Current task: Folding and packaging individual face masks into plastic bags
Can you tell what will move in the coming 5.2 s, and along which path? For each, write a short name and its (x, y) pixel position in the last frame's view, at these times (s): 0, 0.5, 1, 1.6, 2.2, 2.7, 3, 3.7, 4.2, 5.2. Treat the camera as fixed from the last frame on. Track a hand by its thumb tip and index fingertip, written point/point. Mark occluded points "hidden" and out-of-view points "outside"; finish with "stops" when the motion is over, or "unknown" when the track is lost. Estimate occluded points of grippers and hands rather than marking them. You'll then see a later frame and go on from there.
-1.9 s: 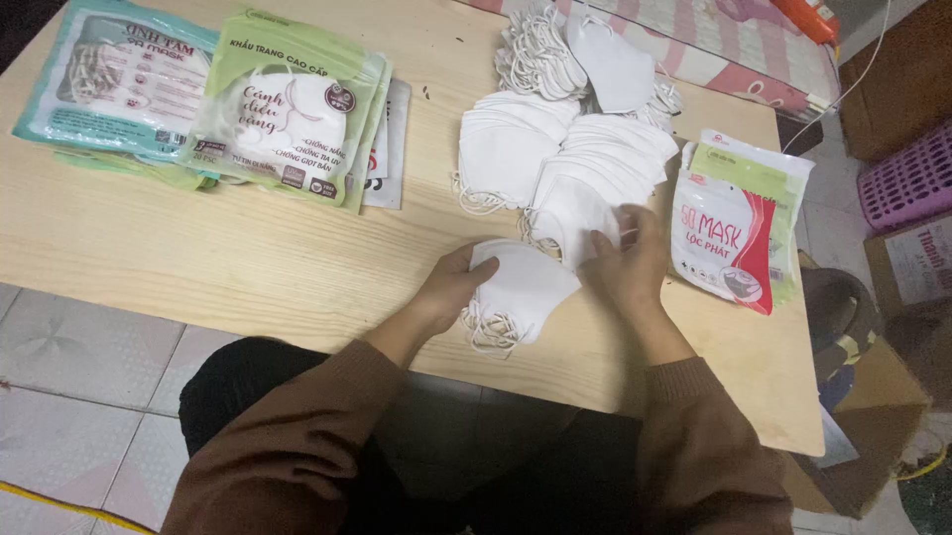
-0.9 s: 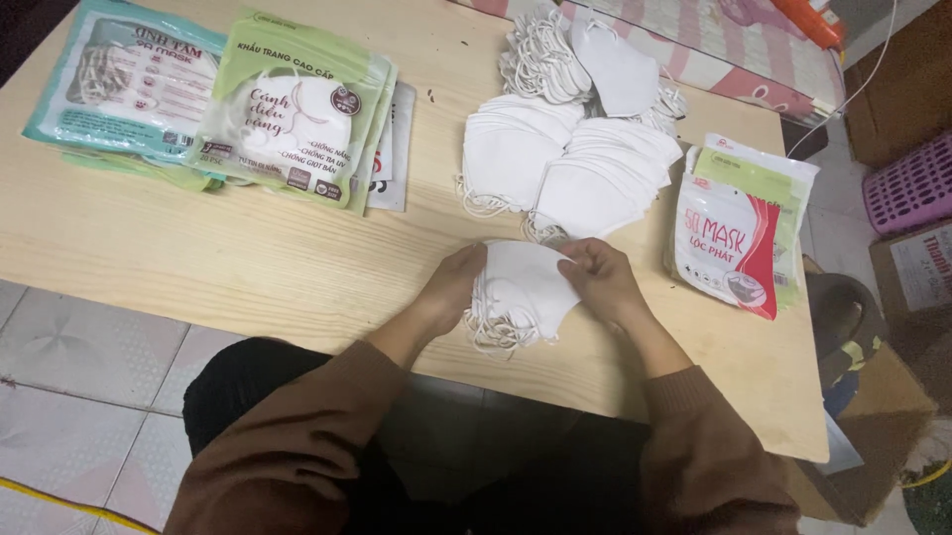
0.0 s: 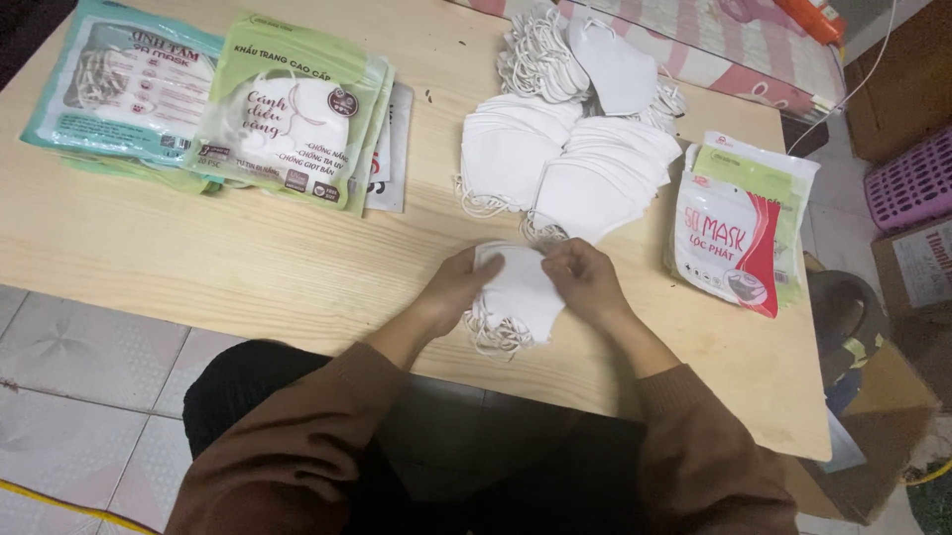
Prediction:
stack of white face masks: (516, 297) (522, 299) (523, 298) (520, 298) (528, 298) (528, 297) (525, 297) (510, 286) (517, 259) (503, 264)
white folded face mask: hidden (575, 208) (601, 200) (526, 284) (538, 287) (537, 285) hidden hidden hidden hidden
white folded face mask: hidden hidden hidden hidden (575, 206) (604, 206) (537, 284) hidden hidden hidden
left hand: (509, 256)/(502, 243) (511, 264)/(507, 246) (509, 266)/(503, 246) (510, 258)/(501, 246) (512, 262)/(506, 244) (513, 262)/(503, 247) (501, 248)/(499, 244) (489, 247)/(479, 219) (469, 222)/(484, 208) (493, 245)/(491, 226)
right hand: (547, 264)/(545, 254) (599, 225)/(626, 190) (647, 202)/(650, 197) (558, 268)/(558, 266) (603, 216)/(620, 196) (631, 209)/(645, 204) (560, 277)/(562, 256) (542, 287)/(537, 252) (511, 294)/(524, 263) (562, 271)/(545, 232)

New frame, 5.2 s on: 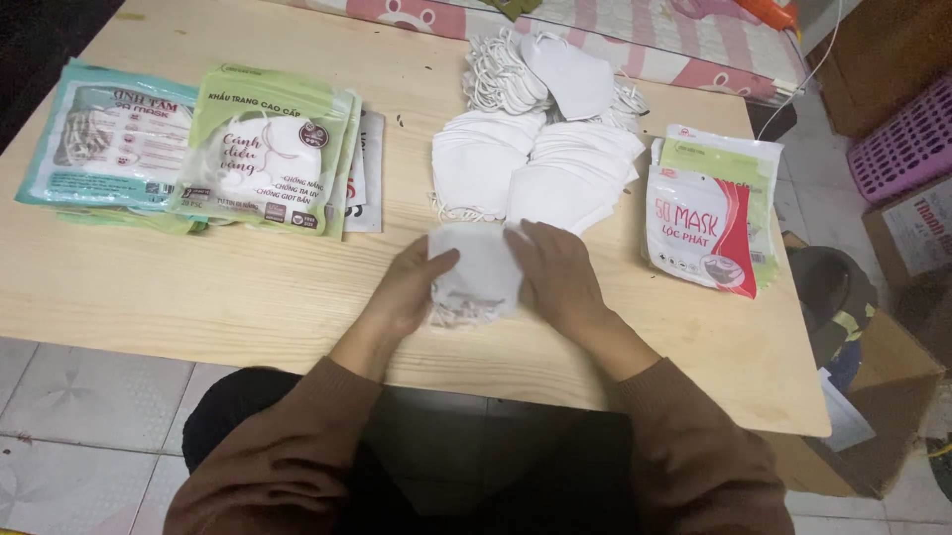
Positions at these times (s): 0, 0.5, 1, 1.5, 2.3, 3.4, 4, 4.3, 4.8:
stack of white face masks: (474, 272) (488, 286) (469, 295) (459, 310) (456, 312) (462, 311) stops
left hand: (460, 254)/(458, 237) (482, 276)/(481, 245) (435, 240)/(456, 243) (435, 240)/(464, 264) (442, 243)/(470, 262) (444, 239)/(462, 259) (444, 241)/(464, 257) (444, 243)/(466, 261) (446, 243)/(471, 266)
right hand: (533, 273)/(513, 237) (500, 298)/(500, 266) (461, 314)/(472, 288) (498, 303)/(489, 279) (493, 316)/(476, 311) (476, 316)/(473, 302) (476, 316)/(468, 291) (470, 321)/(467, 295) (481, 310)/(470, 289)

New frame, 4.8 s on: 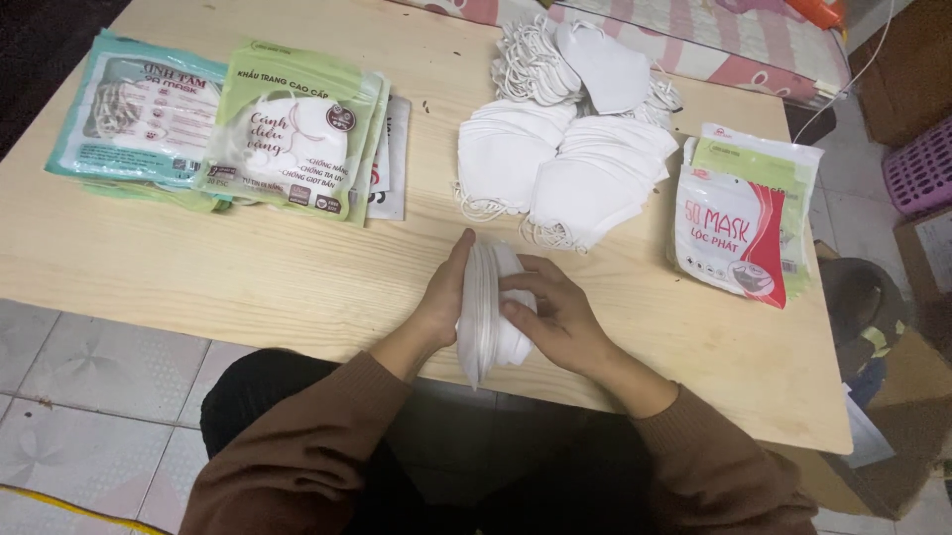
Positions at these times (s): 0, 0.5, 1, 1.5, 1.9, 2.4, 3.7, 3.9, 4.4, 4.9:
stack of white face masks: (489, 308) (489, 307) (489, 309) (491, 309) (492, 309) (493, 310) (497, 313) (500, 310) (612, 187) (469, 208)
left hand: (472, 235)/(495, 260) (474, 232)/(499, 255) (475, 231)/(496, 253) (476, 230)/(501, 258) (475, 230)/(502, 257) (474, 232)/(498, 254) (482, 237)/(488, 248) (482, 238)/(487, 248) (493, 238)/(476, 226) (490, 230)/(456, 202)
right hand: (506, 306)/(495, 284) (505, 310)/(500, 278) (501, 313)/(501, 276) (500, 312)/(499, 275) (515, 299)/(501, 266) (510, 297)/(505, 262) (513, 293)/(507, 269) (510, 307)/(527, 234) (633, 225)/(663, 208) (529, 282)/(545, 256)

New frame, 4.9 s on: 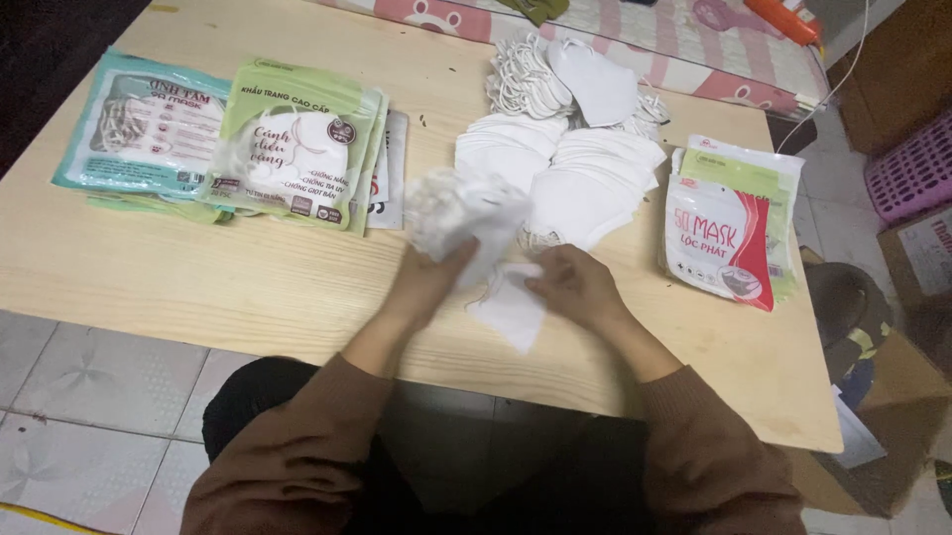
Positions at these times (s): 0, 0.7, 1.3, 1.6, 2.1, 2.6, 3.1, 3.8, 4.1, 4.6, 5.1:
stack of white face masks: (467, 217) (479, 244) (515, 267) (508, 260) (392, 195) (368, 191) (536, 306) (635, 257) (622, 262) (543, 284) (537, 288)
red and white plastic mask bag: (718, 241) (718, 241) (718, 241) (718, 241) (722, 244) (502, 326) (476, 298) (472, 296) (450, 288) (454, 307) (444, 315)
white folded face mask: (509, 306) (566, 212) (576, 221) (576, 221) (576, 221) (576, 221) (576, 221) hidden hidden hidden hidden
left hand: (488, 238)/(454, 212) (477, 271)/(476, 250) (514, 301)/(499, 261) (497, 286)/(495, 263) (423, 232)/(417, 228) (397, 231)/(389, 224) (529, 344)/(527, 327) (544, 314)/(541, 262) (497, 313)/(497, 285) (488, 299)/(486, 294) (495, 301)/(486, 292)
right hand: (526, 289)/(541, 263) (602, 216)/(599, 183) (519, 298)/(530, 254) (606, 256)/(608, 236) (709, 276)/(709, 277) (467, 257)/(494, 218) (522, 343)/(518, 286) (621, 284)/(630, 260) (621, 288)/(625, 263) (547, 309)/(545, 285) (537, 321)/(534, 305)

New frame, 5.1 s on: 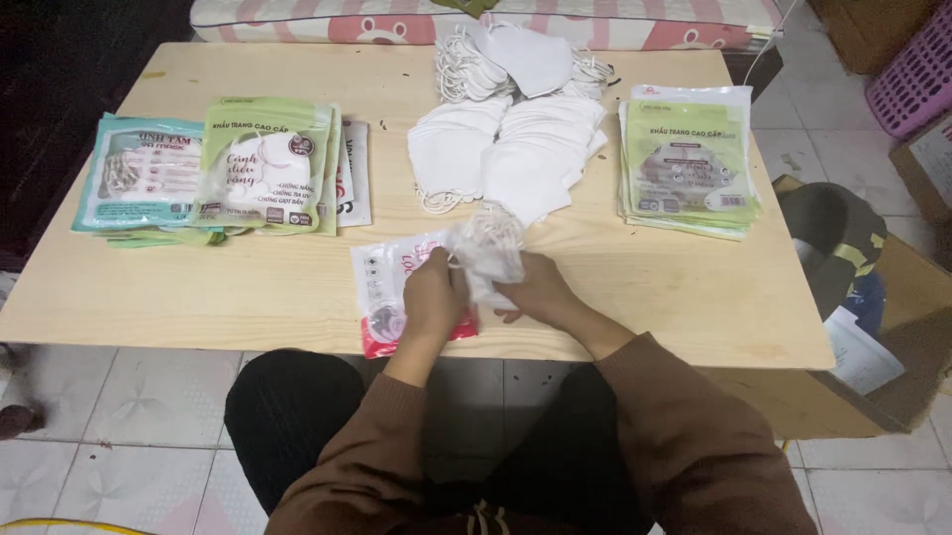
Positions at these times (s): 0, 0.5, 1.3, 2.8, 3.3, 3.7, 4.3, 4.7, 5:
stack of white face masks: (486, 253) (484, 271) (450, 276) (471, 284) (476, 330) (480, 292) (290, 255) (117, 154) (152, 166)
red and white plastic mask bag: (409, 293) (418, 293) (438, 282) (464, 283) (466, 319) (476, 279) (286, 251) (110, 156) (145, 166)
left hand: (456, 274)/(449, 267) (476, 276)/(474, 282) (500, 285)/(500, 286) (469, 321)/(483, 301) (433, 282)/(437, 283) (466, 379)/(448, 304) (256, 299)/(262, 266) (112, 177)/(116, 157) (147, 188)/(153, 164)
right hand: (488, 282)/(489, 270) (474, 294)/(477, 287) (458, 301)/(458, 295) (511, 255)/(501, 246) (491, 282)/(485, 273) (510, 249)/(502, 248) (520, 253)/(496, 248) (516, 272)/(496, 265) (511, 277)/(494, 269)

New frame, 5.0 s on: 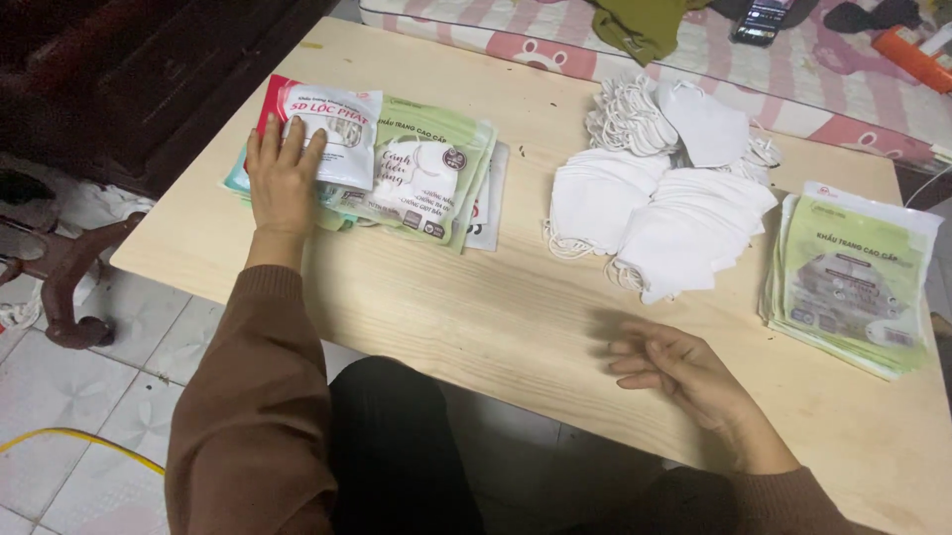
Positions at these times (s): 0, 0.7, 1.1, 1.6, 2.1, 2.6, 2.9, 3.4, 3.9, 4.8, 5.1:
white folded face mask: hidden (668, 254) (665, 250) (636, 286) (588, 300) (589, 302) (581, 298) (579, 320) (585, 325) (587, 321) (585, 316)
white folded face mask: hidden hidden hidden hidden (659, 242) (655, 247) (684, 226) (612, 311) (600, 316) (593, 315) (591, 310)
left hand: (310, 152)/(323, 131) (440, 232)/(453, 157) (595, 298)/(606, 265) (582, 272)/(578, 253) (570, 275)/(579, 269) (570, 273)/(579, 269) (563, 266)/(569, 264) (580, 272)/(594, 277) (583, 278)/(591, 276) (567, 280)/(572, 275) (568, 279)/(575, 270)
right hand: (650, 343)/(623, 325) (692, 282)/(696, 265) (678, 272)/(703, 241) (669, 285)/(672, 274) (681, 247)/(681, 241) (682, 236)/(689, 225) (723, 215)/(731, 212) (636, 291)/(636, 286) (616, 295)/(618, 290) (669, 264)/(684, 229) (675, 265)/(679, 250)

